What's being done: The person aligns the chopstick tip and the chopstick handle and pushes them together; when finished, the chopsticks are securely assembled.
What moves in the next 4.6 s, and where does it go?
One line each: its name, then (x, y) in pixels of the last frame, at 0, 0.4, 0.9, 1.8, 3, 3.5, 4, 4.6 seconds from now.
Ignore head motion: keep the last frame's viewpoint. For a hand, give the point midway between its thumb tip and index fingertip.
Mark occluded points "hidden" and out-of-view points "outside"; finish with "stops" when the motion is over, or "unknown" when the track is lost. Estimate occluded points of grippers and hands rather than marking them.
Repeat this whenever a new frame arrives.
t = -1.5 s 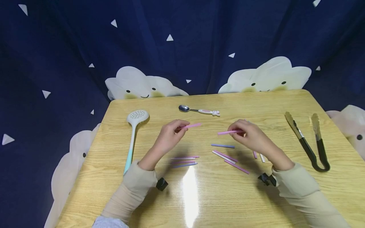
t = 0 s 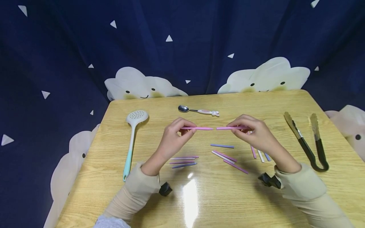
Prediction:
pink chopstick tip: (197, 129) (199, 128) (199, 128) (201, 131) (231, 113) (256, 114) (257, 125) (256, 127)
pink chopstick handle: (231, 128) (230, 129) (228, 128) (228, 131) (251, 123) (268, 129) (267, 138) (262, 136)
left hand: (197, 129) (198, 129) (199, 129) (203, 132) (193, 122) (187, 131) (184, 140) (185, 147)
right hand: (232, 129) (231, 129) (230, 130) (230, 132) (256, 126) (272, 134) (271, 143) (262, 140)

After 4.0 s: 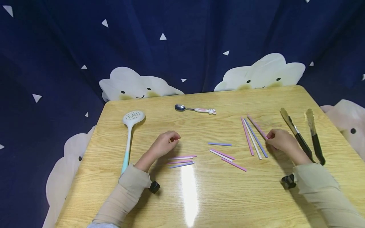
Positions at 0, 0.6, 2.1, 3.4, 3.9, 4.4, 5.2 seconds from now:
pink chopstick handle: (264, 136) (259, 135) (267, 146) stops
blue chopstick tip: (182, 165) (182, 165) (183, 165) (180, 123) (183, 120) (191, 121) (195, 124)
blue chopstick handle: (220, 144) (220, 144) (219, 144) (225, 121) (228, 115) (224, 119) (224, 121)
left hand: (181, 140) (182, 147) (183, 163) (178, 123) (181, 120) (188, 122) (190, 125)
right hand: (268, 140) (259, 137) (226, 146) (232, 122) (234, 115) (230, 119) (230, 120)

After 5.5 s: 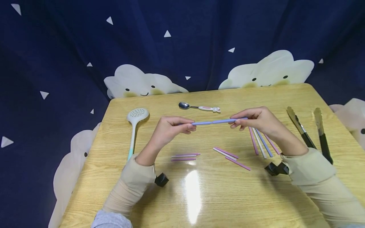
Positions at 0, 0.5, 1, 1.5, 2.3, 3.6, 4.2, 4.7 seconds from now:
blue chopstick tip: (200, 124) (200, 125) (201, 127) (200, 126) (258, 109) (263, 126) stops
blue chopstick handle: (229, 120) (229, 123) (230, 124) (230, 125) (277, 126) (277, 143) (278, 146) (278, 146)
left hand: (195, 124) (195, 126) (196, 127) (196, 126) (186, 117) (188, 150) (187, 157) (185, 158)
right hand: (235, 120) (233, 122) (233, 124) (235, 124) (282, 131) (281, 147) (241, 147) (228, 155)

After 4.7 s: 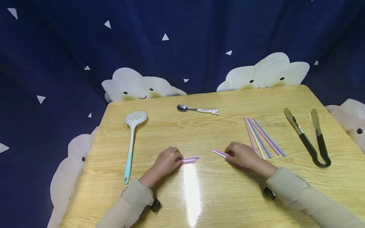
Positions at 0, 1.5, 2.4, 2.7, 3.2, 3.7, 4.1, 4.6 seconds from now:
pink chopstick tip: (189, 158) (185, 127) (196, 125) (198, 126) (198, 128) (197, 130) (197, 131) (200, 127)
pink chopstick handle: (224, 154) (230, 126) (226, 122) (224, 124) (223, 126) (222, 126) (222, 127) (226, 125)
left hand: (185, 161) (182, 131) (190, 127) (192, 128) (192, 130) (192, 132) (194, 133) (196, 129)
right hand: (227, 156) (234, 127) (230, 122) (229, 123) (228, 126) (227, 127) (227, 127) (231, 126)

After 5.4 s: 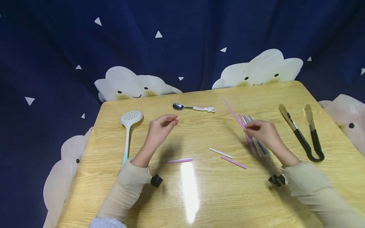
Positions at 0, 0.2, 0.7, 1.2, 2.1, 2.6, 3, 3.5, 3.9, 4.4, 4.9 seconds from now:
pink chopstick tip: (229, 106) (233, 111) (240, 121) (240, 121) (239, 121) (239, 121) (239, 121) (239, 121) hidden hidden hidden
pink chopstick handle: (242, 125) (243, 129) (246, 135) (246, 135) (245, 141) stops
white chopstick tip: (181, 160) (181, 160) (181, 160) (181, 160) (183, 159) (182, 161) (183, 151) (182, 132) (180, 120) (189, 118) (194, 121)
white chopstick handle: (221, 153) (221, 153) (221, 153) (221, 153) (219, 153) (221, 153) (226, 143) (230, 128) (230, 117) (225, 115) (222, 117)
left hand: (179, 119) (179, 124) (180, 134) (183, 159) (180, 160) (181, 161) (182, 152) (181, 132) (179, 120) (185, 119) (189, 121)
right hand: (246, 129) (246, 134) (249, 137) (249, 138) (224, 156) (226, 156) (231, 145) (234, 128) (233, 117) (229, 114) (227, 117)

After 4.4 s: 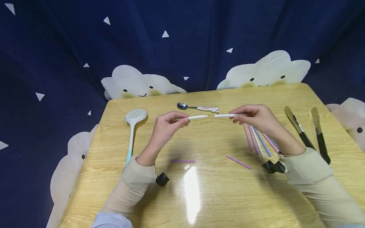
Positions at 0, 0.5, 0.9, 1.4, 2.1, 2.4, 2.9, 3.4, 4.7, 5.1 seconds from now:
white chopstick tip: (194, 117) (199, 120) (199, 121) (202, 124) (202, 125) (202, 125) (203, 120) (202, 111) (242, 124) (241, 128)
white chopstick handle: (230, 115) (227, 117) (226, 118) (227, 122) (229, 121) (228, 123) (230, 120) (232, 117) (246, 139) (247, 145)
left hand: (190, 119) (193, 121) (194, 122) (196, 125) (197, 126) (198, 126) (200, 121) (194, 110) (185, 148) (183, 154)
right hand: (234, 115) (232, 117) (232, 118) (233, 121) (231, 122) (230, 123) (233, 120) (237, 119) (246, 139) (247, 145)

